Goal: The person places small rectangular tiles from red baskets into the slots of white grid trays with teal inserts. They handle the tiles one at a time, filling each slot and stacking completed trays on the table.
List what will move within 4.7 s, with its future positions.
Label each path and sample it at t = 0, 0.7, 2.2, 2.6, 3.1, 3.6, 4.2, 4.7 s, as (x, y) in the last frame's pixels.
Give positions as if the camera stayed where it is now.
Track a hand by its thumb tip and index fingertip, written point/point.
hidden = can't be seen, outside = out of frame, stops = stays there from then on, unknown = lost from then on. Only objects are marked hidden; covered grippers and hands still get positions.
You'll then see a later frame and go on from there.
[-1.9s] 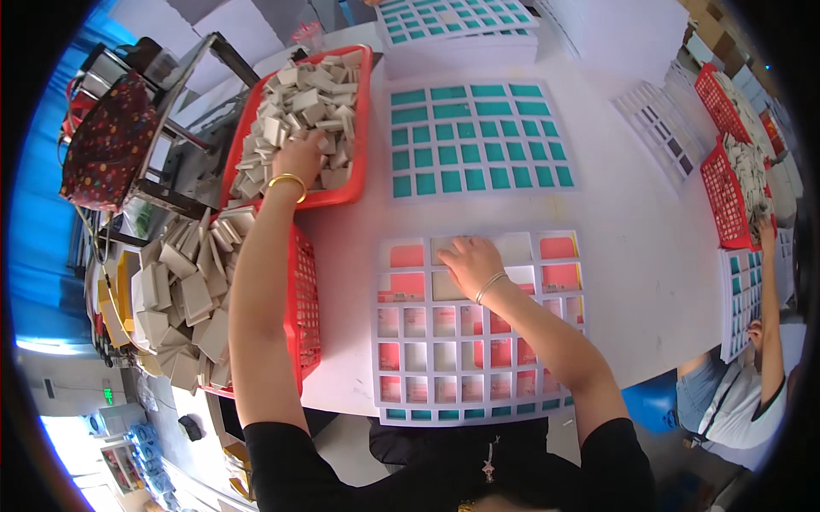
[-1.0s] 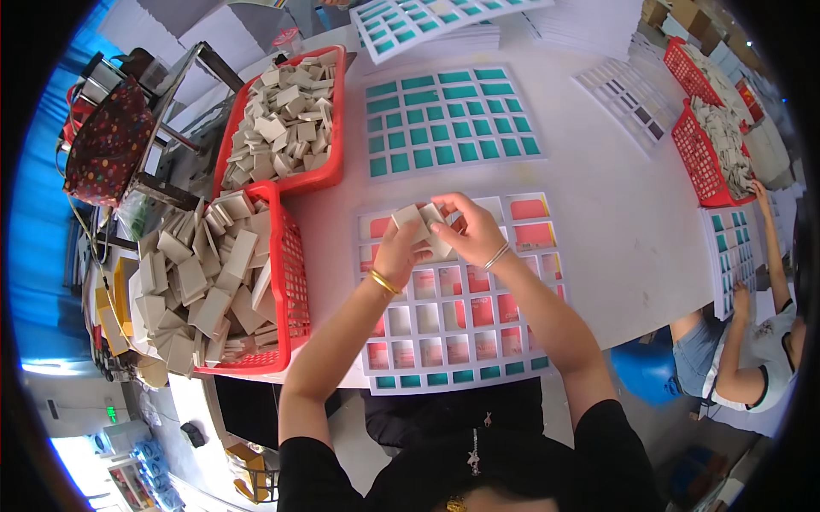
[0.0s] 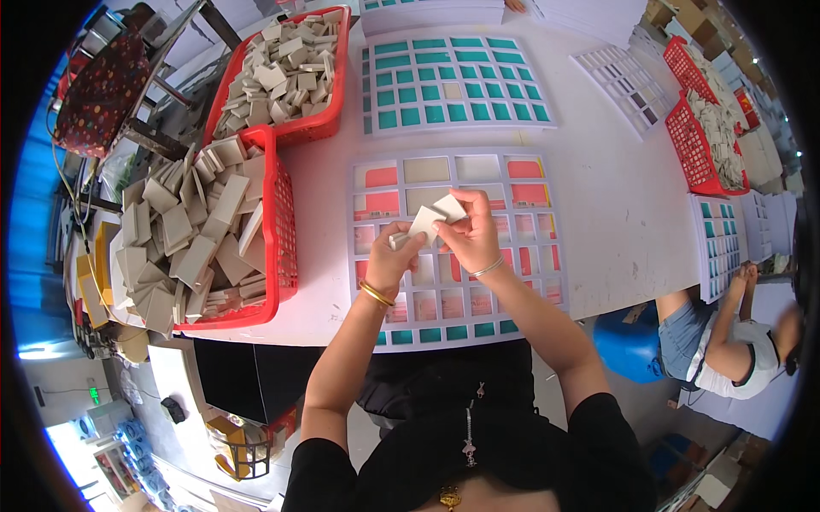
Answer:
white grid tray with pink inserts: (455, 239) (455, 239) (455, 239) (455, 239) (455, 239) (454, 237) (617, 229) (597, 243)
small beige tile: (401, 239) (419, 234) (419, 235) (419, 235) (419, 235) (419, 235) hidden hidden
small beige tile: (427, 224) (447, 234) (444, 234) (444, 234) (444, 234) (444, 234) hidden hidden
small beige tile: (450, 209) hidden (452, 265) (446, 269) (446, 269) (446, 269) hidden hidden
left hand: (421, 234)/(417, 233) (415, 226)/(417, 217) (418, 264)/(410, 259) (420, 263)/(421, 259) (369, 257)/(382, 242) (354, 280)/(340, 266) (546, 283)/(537, 248) (276, 223)/(265, 203)
right hand: (438, 223)/(450, 195) (452, 227)/(449, 218) (455, 261)/(456, 252) (453, 265)/(454, 260) (472, 274)/(470, 248) (549, 265)/(567, 251) (696, 262)/(703, 262) (607, 228)/(620, 206)

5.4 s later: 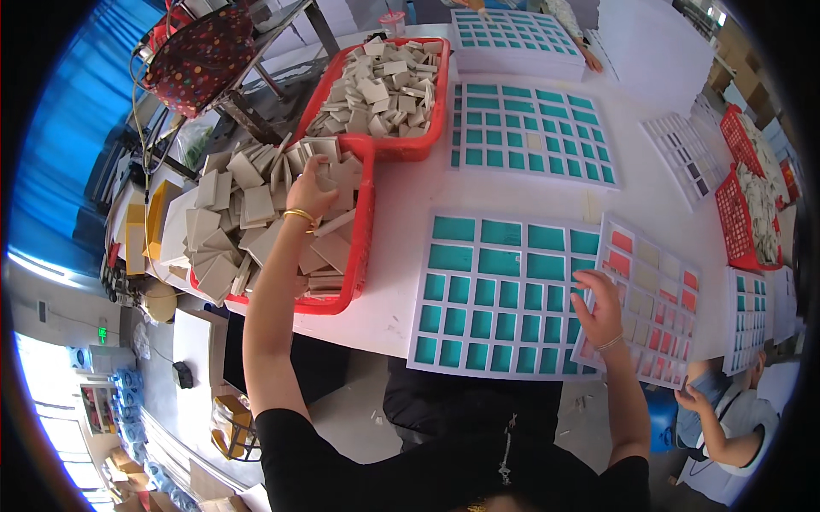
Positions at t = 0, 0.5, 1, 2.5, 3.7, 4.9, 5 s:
large beige tile: hidden (308, 182) (455, 247) (499, 262) (501, 264) (494, 264) (494, 264)
large beige tile: hidden hidden (459, 247) (543, 232) (502, 232) stops
left hand: (336, 189)/(326, 164) (297, 176)/(292, 166) (430, 250)/(435, 239) (475, 264)/(484, 264) (476, 277)/(482, 274) (387, 130)/(380, 119) (384, 119)/(375, 108)
right hand: (576, 299)/(579, 279) (524, 294)/(523, 277) (447, 271)/(457, 235) (554, 231)/(554, 226) (517, 231)/(514, 220) (506, 263)/(499, 246) (507, 263)/(499, 246)

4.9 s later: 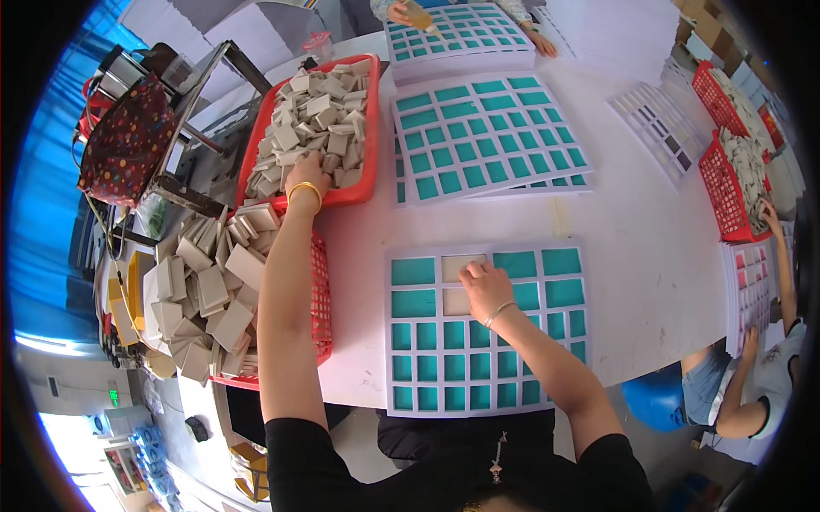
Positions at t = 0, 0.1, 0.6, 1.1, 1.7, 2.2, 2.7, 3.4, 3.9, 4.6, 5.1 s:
small beige tile: hidden hidden hidden (474, 279) (482, 330) (478, 337) hidden hidden hidden (474, 345) (474, 345)
small beige tile: hidden hidden (278, 149) (445, 270) (434, 321) (446, 325) (456, 335) (450, 342) stops
small beige tile: hidden hidden hidden (442, 301) (420, 347) (433, 350) (437, 358) (423, 353) (454, 338) hidden hidden
small beige tile: hidden hidden hidden hidden hidden hidden hidden (427, 360) (431, 369) (455, 363) (455, 369)
left hand: (326, 173)/(317, 161) (320, 162)/(309, 152) (286, 149)/(279, 153) (436, 281)/(450, 261) (426, 329)/(425, 324) (440, 333)/(437, 330) (448, 343)/(445, 341) (428, 357)/(419, 333) (431, 365)/(438, 351) (446, 373)/(444, 359) (379, 382)/(374, 368)
right hand: (476, 292)/(465, 276) (476, 292)/(466, 276) (478, 291)/(466, 273) (476, 258)/(469, 242) (489, 324)/(486, 316) (486, 330)/(480, 327) (469, 337)/(467, 325) (448, 335)/(445, 324) (463, 338)/(463, 329) (461, 380)/(459, 367) (457, 370)/(458, 363)

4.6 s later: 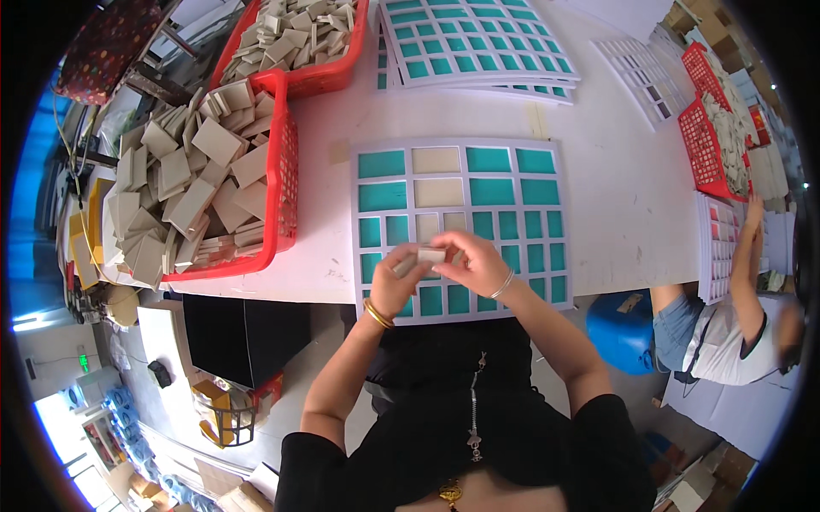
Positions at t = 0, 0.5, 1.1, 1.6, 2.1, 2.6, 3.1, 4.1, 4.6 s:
white grid tray with teal inserts: (461, 224) (461, 224) (461, 224) (598, 224) (652, 218) stops
white grid tray with teal inserts: (477, 38) (477, 38) (477, 38) (477, 38) (477, 38) (477, 38) (476, 48) (466, 191) (466, 191)
stack of white and teal grid trays: (480, 87) (480, 87) (480, 87) (480, 87) (480, 87) (480, 87) (479, 105) (476, 294) (476, 294)
small beige tile: hidden hidden hidden hidden hidden (358, 109) (371, 119) (425, 281) (472, 185)
left hand: (421, 263)/(419, 249) (347, 279)/(341, 262) (358, 272)/(351, 252) (499, 240)/(506, 218) (344, 161)/(327, 152) (355, 114)/(349, 112) (367, 115)/(373, 116) (423, 283)/(411, 283) (420, 206)/(415, 204)
right hand: (440, 268)/(438, 252) (433, 263)/(434, 254) (509, 228)/(527, 198) (677, 242)/(690, 245) (629, 179)/(649, 168) (559, 115)/(576, 105) (557, 128)/(569, 118) (536, 280)/(548, 243) (478, 182)/(477, 171)

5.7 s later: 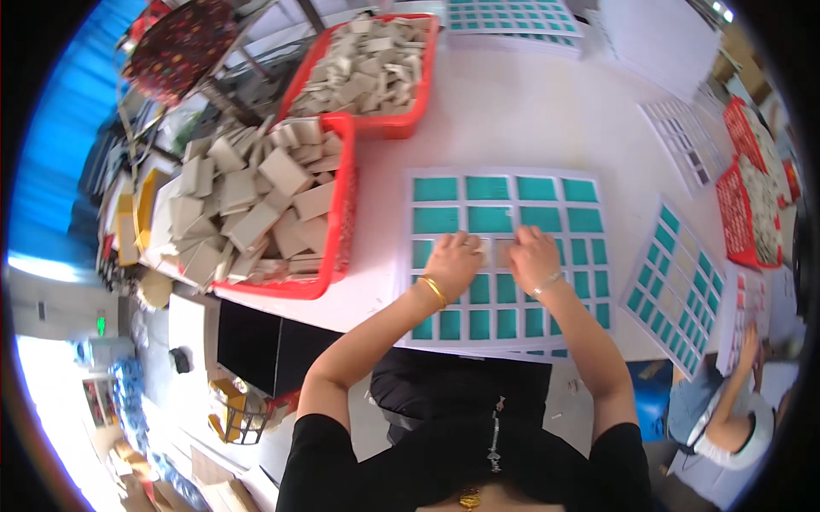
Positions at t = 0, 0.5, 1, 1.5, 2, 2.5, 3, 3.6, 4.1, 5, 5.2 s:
large beige tile: hidden (261, 220) (277, 205) (496, 212) (501, 219) (492, 217) stops
large beige tile: hidden hidden (280, 200) (508, 204) (510, 172) (489, 185) stops
small beige tile: hidden hidden hidden hidden hidden hidden hidden hidden (371, 78) (473, 288) (477, 286)
left hand: (465, 261)/(479, 255) (264, 232)/(245, 213) (278, 224)/(267, 200) (479, 231)/(484, 201) (485, 239)/(494, 217) (496, 260)/(511, 235) (505, 267)/(512, 234) (441, 101)/(434, 89) (374, 78)/(367, 76) (466, 284)/(466, 273) (467, 279)/(472, 270)
right hand: (514, 260)/(512, 257) (513, 266)/(512, 261) (512, 261)/(512, 254) (515, 194)/(504, 185) (526, 175)/(524, 166) (504, 186)/(500, 177) (506, 191)/(503, 186) (497, 207)/(492, 206) (493, 210)/(488, 206) (515, 277)/(510, 268) (510, 281)/(507, 274)

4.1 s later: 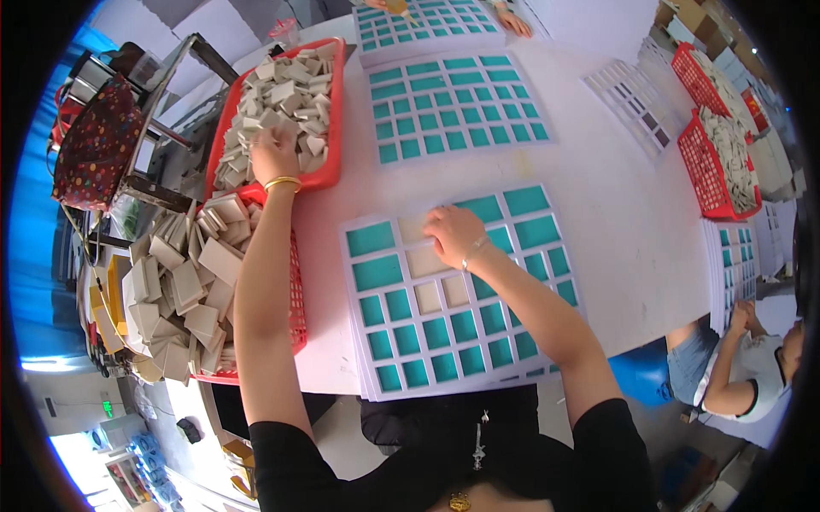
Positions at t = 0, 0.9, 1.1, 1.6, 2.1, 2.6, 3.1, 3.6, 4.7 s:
white grid tray with teal inserts: (461, 288) (461, 288) (461, 288) (461, 288) (463, 280) (635, 257) (627, 287) stops
small beige tile: (279, 132) (431, 329) (436, 324) (436, 326) (436, 326) (436, 326) hidden hidden hidden
large beige tile: hidden hidden hidden hidden hidden hidden hidden (210, 315) (181, 306)
left hand: (284, 131)/(276, 129) (423, 326)/(422, 315) (425, 319)/(427, 309) (413, 327)/(421, 310) (374, 338)/(356, 320) (547, 325)/(547, 284) (215, 303)/(183, 293) (222, 322)/(191, 306) (196, 301)/(156, 301)
right hand: (437, 239)/(432, 236) (472, 309)/(466, 301) (468, 314)/(464, 307) (477, 321)/(473, 310) (575, 286)/(584, 276) (716, 275)/(722, 273) (520, 219)/(526, 184) (270, 278)/(265, 266) unknown

